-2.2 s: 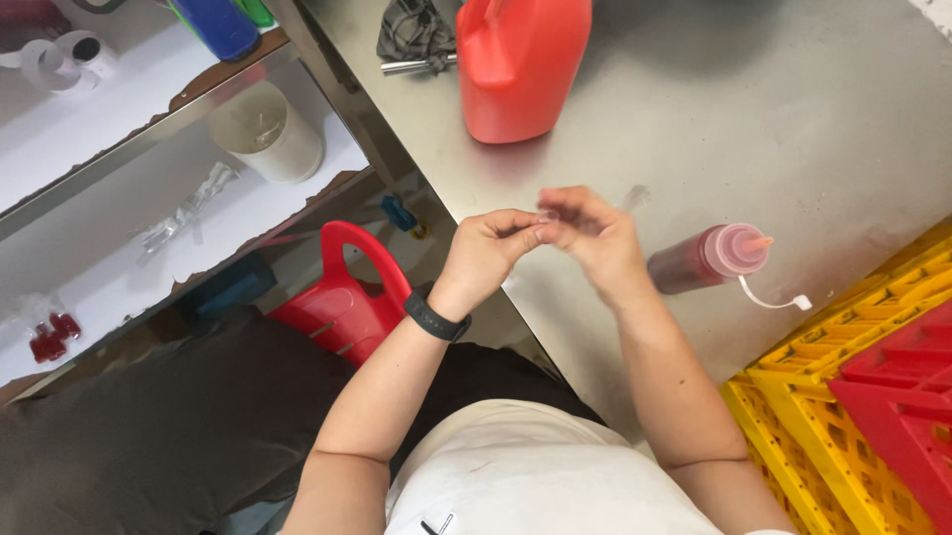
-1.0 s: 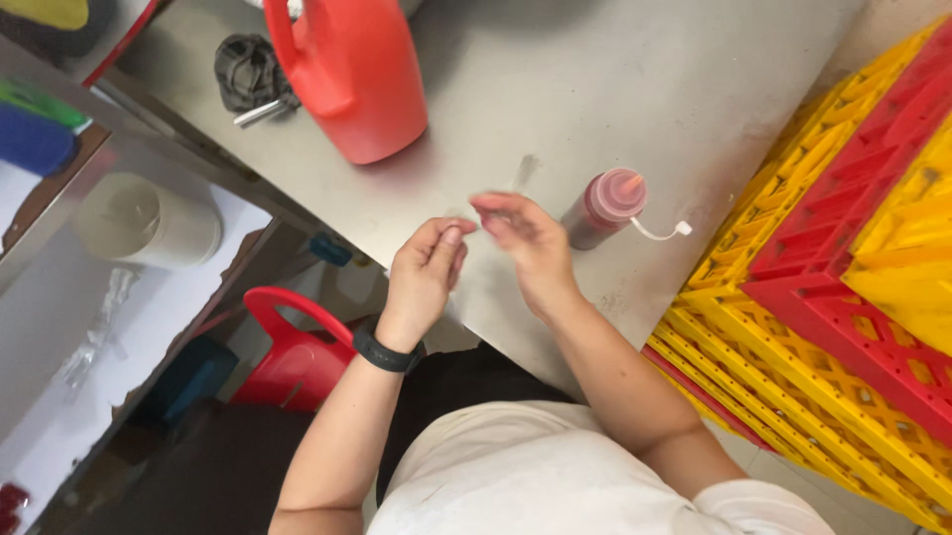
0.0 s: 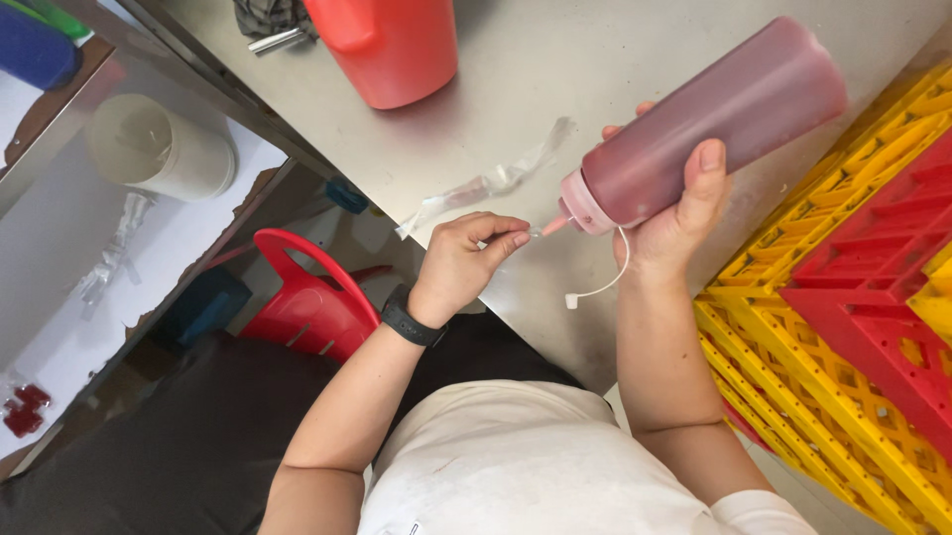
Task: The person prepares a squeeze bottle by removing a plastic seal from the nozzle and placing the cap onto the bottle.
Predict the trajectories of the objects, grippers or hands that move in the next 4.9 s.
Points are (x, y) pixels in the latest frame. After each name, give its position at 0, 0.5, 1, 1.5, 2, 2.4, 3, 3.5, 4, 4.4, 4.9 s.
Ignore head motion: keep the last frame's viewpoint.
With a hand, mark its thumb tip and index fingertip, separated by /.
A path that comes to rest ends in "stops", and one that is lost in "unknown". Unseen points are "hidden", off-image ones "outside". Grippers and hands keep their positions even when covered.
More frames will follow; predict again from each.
squeeze bottle of red sauce: (705, 128) (629, 125) (619, 119) (635, 103) (566, 107) (436, 116) (374, 133) (445, 98) (503, 76) (532, 72) (558, 67)
narrow clear plastic sleeve: (524, 235) (517, 232) (507, 278) (506, 295) (509, 269) (447, 266) (422, 275) (445, 251) (480, 233) (495, 231) (502, 231)
left hand: (525, 237)/(524, 224) (530, 235)/(531, 215) (543, 235)/(529, 171) (556, 220)/(535, 164) (526, 229)/(510, 180) (441, 231)/(426, 197) (403, 251)/(388, 209) (441, 234)/(424, 182) (478, 216)/(469, 159) (498, 212)/(491, 151) (509, 212)/(507, 137)
right hand: (715, 152)/(676, 109) (613, 142)/(658, 86) (615, 111)/(626, 83) (640, 92)/(642, 63) (581, 97)/(575, 84) (449, 107)/(443, 95) (374, 126)/(386, 77) (441, 101)/(462, 45) (494, 97)/(511, 27) (510, 83)/(546, 12) (532, 75)/(575, 7)

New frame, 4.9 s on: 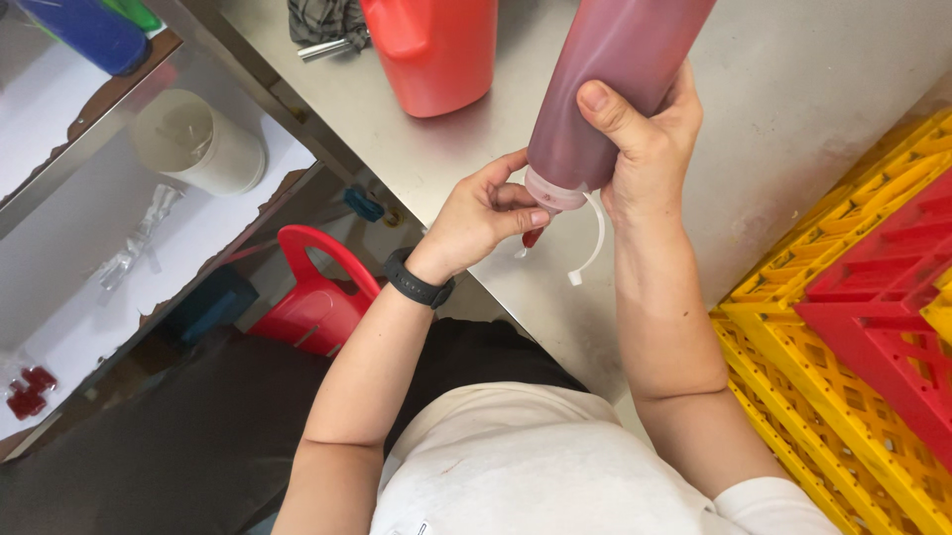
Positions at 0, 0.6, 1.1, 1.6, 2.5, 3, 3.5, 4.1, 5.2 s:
squeeze bottle of red sauce: (613, 82) (657, 80) (714, 114) (728, 170) (708, 166) (693, 171) stops
narrow clear plastic sleeve: (531, 238) (551, 242) (558, 261) (543, 243) stops
narrow clear plastic sleeve: hidden hidden hidden hidden (579, 125) (533, 94) (511, 77) (502, 117) (547, 143)
left hand: (545, 215)/(547, 149) (570, 212)/(574, 142) (575, 247)/(586, 190) (580, 172)/(576, 170) (579, 118)/(569, 120) (544, 92)/(511, 89) (484, 89)/(476, 86) (502, 113)/(481, 124) (542, 196)/(549, 195)
right hand: (589, 87)/(627, 34) (648, 77)/(671, 34) (762, 91)/(717, 87) (784, 152)/(729, 151) (734, 169)/(699, 153) (617, 181)/(603, 166) (536, 92)/(535, 85) (509, 95)/(517, 115) (560, 96)/(562, 99)

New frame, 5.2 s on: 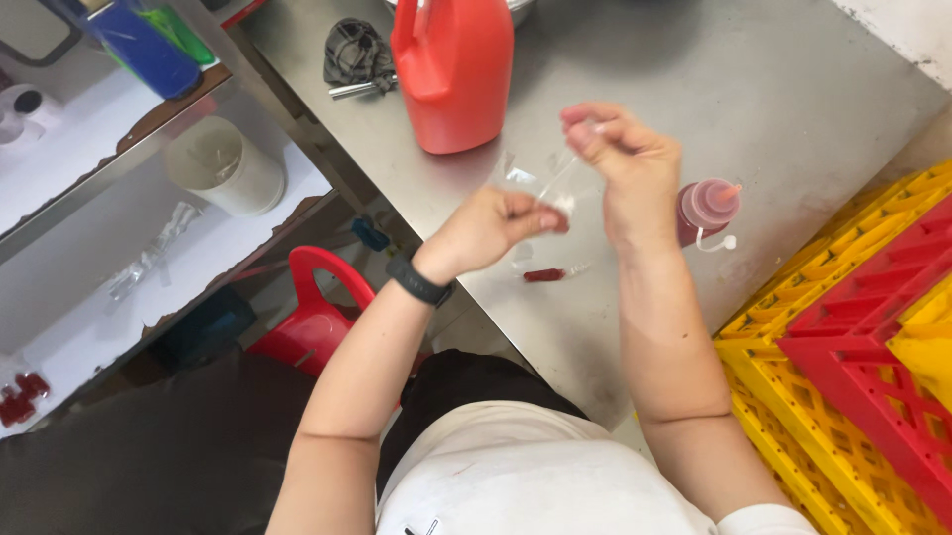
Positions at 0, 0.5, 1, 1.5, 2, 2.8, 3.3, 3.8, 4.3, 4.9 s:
squeeze bottle of red sauce: (702, 210) (702, 210) (677, 199) (749, 143) (682, 139) (651, 120) (645, 121) stops
narrow clear plastic sleeve: (562, 175) (569, 208) (547, 269) (572, 232) (567, 244) (519, 277) (531, 264) (543, 264) (540, 257) (550, 255)
left hand: (555, 225)/(561, 225) (555, 216)/(564, 224) (582, 221)/(580, 213) (570, 234)/(569, 223) (582, 234)/(585, 220) (571, 226)/(557, 172) (569, 228)/(559, 185) (568, 234)/(559, 192) (561, 230)/(560, 183) (557, 229)/(562, 180)
right hand: (576, 133)/(578, 137) (590, 196)/(576, 198) (720, 210)/(679, 188) (759, 155)/(749, 131) (664, 148)/(717, 109) (652, 120)/(670, 88) (643, 121)/(657, 92) (641, 126)/(673, 89) (621, 135)/(656, 85) (605, 129)/(656, 73)

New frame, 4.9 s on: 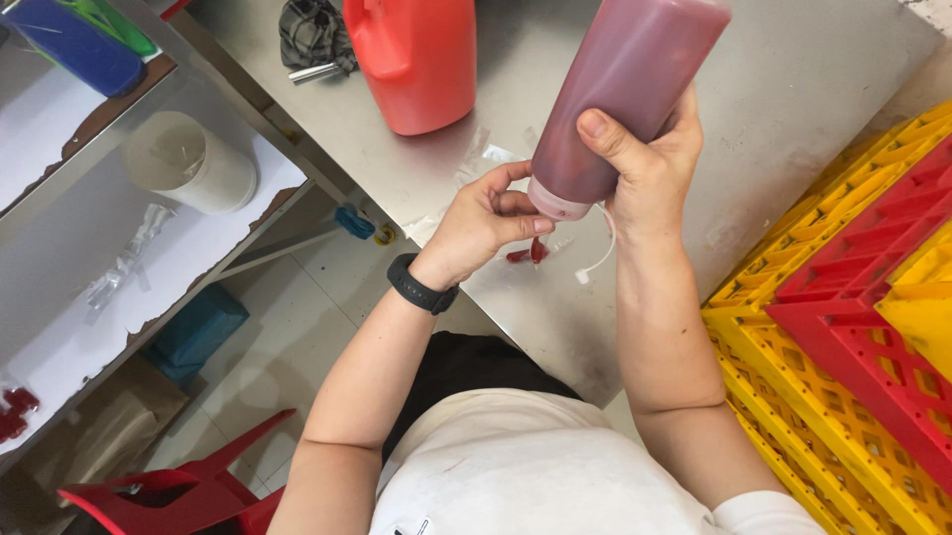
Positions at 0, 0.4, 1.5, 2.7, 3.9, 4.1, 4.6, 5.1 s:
squeeze bottle of red sauce: (628, 101) (627, 99) (655, 182) (678, 191) stops
narrow clear plastic sleeve: (537, 248) (535, 250) (555, 253) (525, 268) stops
narrow clear plastic sleeve: hidden hidden hidden (478, 175) (256, 327) (207, 335) (282, 272) (390, 229)
left hand: (543, 220)/(546, 167) (546, 223)/(547, 166) (543, 263)/(557, 218) (442, 149)/(427, 124) (231, 348)/(235, 363) (182, 361)/(186, 355) (261, 292)/(281, 288) (411, 249)/(421, 227)
right hand: (587, 115)/(640, 49) (586, 113)/(637, 48) (686, 163)/(648, 160) (536, 215)/(522, 202) (266, 305)/(282, 312) (234, 316)/(242, 309) (295, 245)/(289, 243) (397, 224)/(397, 213)

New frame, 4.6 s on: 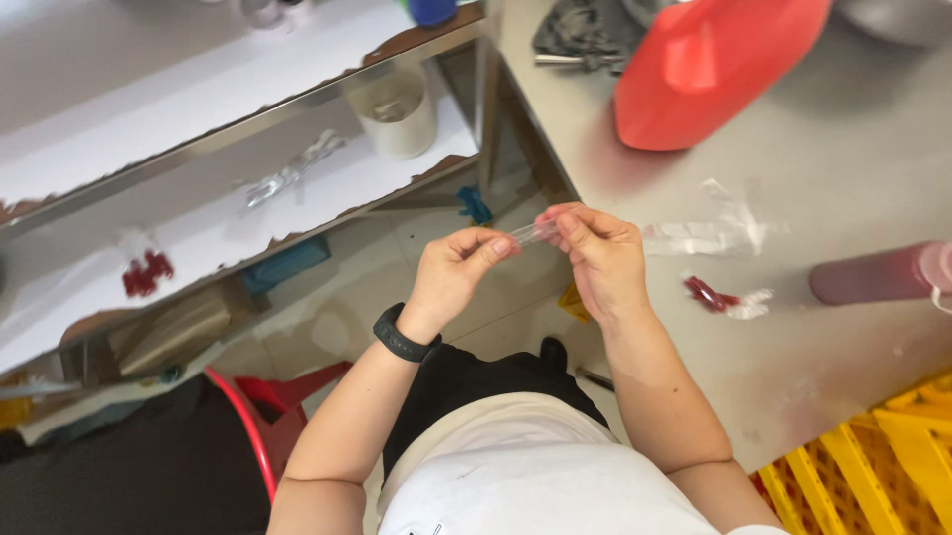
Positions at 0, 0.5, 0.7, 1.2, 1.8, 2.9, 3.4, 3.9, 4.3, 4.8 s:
squeeze bottle of red sauce: (885, 275) (885, 275) (885, 275) (885, 275) outside (946, 211) (912, 204) (906, 204) (917, 208) (926, 214)
narrow clear plastic sleeve: (531, 232) (648, 232) (745, 243) (650, 301) (696, 314) (692, 299) (688, 311) (671, 294) (685, 296) (700, 295)
left hand: (500, 242)/(507, 244) (680, 261)/(682, 243) (692, 304)/(692, 302) (730, 251)/(723, 253) (776, 292)/(779, 282) (805, 283)/(796, 216) (781, 281)/(773, 223) (766, 274)/(753, 231) (767, 281)/(759, 226) (766, 287)/(758, 247)
right hand: (571, 214)/(556, 209) (678, 233)/(686, 224) (827, 224)/(847, 221) (896, 336)/(803, 273) outside outside (949, 201)/(946, 182) (949, 203)/(935, 182) (951, 206)/(950, 184) outside

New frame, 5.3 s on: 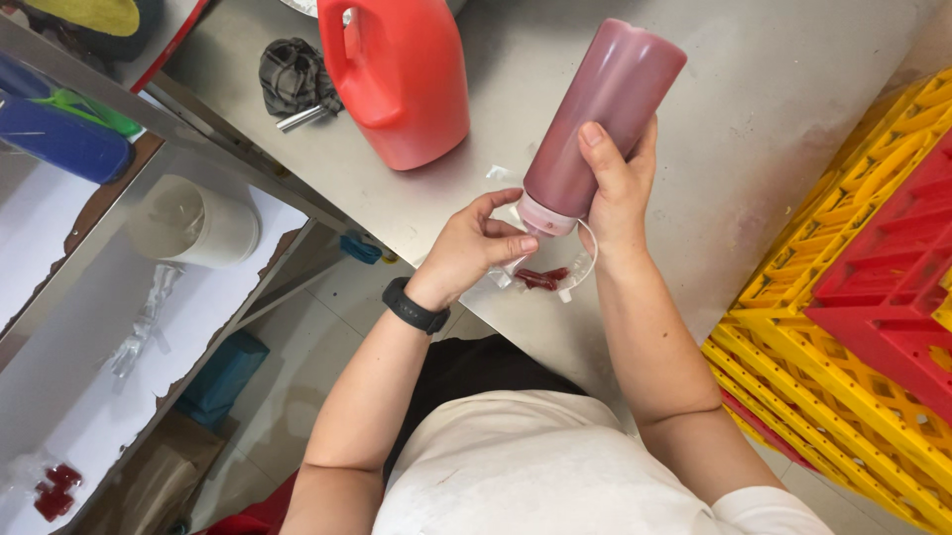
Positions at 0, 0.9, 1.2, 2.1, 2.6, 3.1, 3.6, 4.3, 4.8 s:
squeeze bottle of red sauce: (601, 125) (606, 105) (606, 106) (661, 122) (664, 172) (651, 173) stops
narrow clear plastic sleeve: (513, 265) (526, 252) (521, 254) (529, 273) (545, 306) stops
narrow clear plastic sleeve: hidden hidden hidden hidden hidden (538, 189) (512, 145) (446, 209) (476, 202)
left hand: (531, 241)/(525, 197) (534, 232)/(539, 175) (534, 230)/(537, 168) (539, 258)/(549, 195) (562, 264)/(564, 247) (541, 195)/(538, 186) (496, 134)/(497, 126) (439, 160)/(417, 117) (472, 199)/(467, 210)
right hand: (593, 127)/(623, 83) (575, 116)/(619, 53) (575, 110)/(617, 53) (694, 103)/(649, 103) (681, 170)/(636, 164) (683, 234)/(627, 231) (547, 193)/(572, 153) (441, 284)/(450, 245) (476, 186)/(487, 204)

